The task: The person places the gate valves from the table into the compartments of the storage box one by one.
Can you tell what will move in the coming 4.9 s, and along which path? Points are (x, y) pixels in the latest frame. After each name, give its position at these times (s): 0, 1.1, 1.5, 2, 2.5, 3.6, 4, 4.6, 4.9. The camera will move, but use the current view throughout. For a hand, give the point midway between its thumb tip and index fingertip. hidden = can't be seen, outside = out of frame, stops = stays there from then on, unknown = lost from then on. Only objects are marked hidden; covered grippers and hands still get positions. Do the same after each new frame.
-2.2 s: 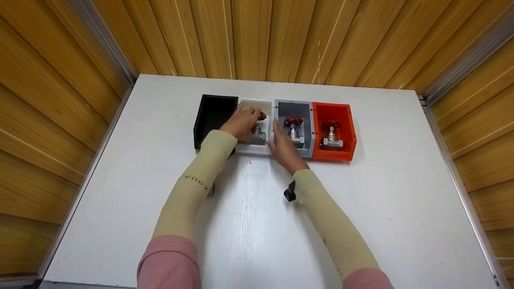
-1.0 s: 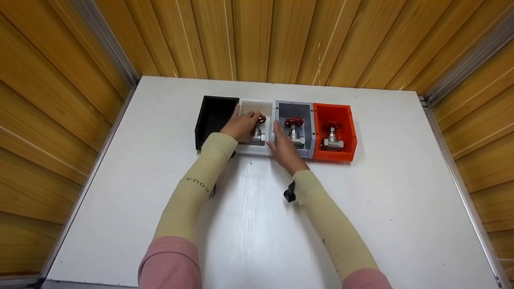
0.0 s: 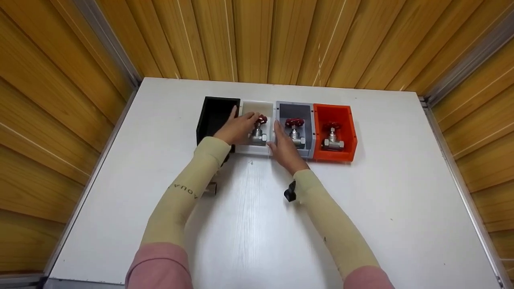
metal gate valve with red handwheel: (211, 185) (211, 185) (211, 185) (211, 185) (207, 181) (206, 180) (207, 180) (208, 177) (209, 175)
left hand: (259, 128) (242, 144) (238, 153) (228, 166) (218, 179) (210, 178) (209, 179) (210, 178) (210, 174)
right hand: (276, 133) (268, 126) (257, 128) (246, 132) (239, 133) stops

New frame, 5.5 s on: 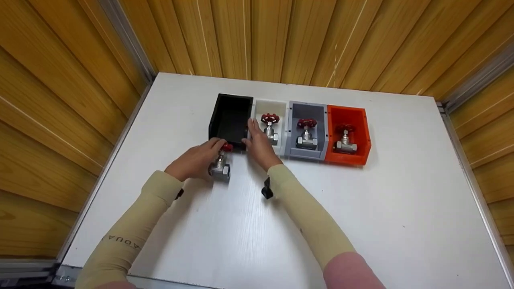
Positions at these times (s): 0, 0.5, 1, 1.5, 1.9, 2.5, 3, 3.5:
metal gate valve with red handwheel: (221, 161) (222, 155) (224, 147) (226, 139) (227, 134) (228, 125) (232, 123) (235, 123)
left hand: (223, 164) (225, 156) (226, 149) (228, 141) (229, 136) (229, 126) (233, 123) (236, 123)

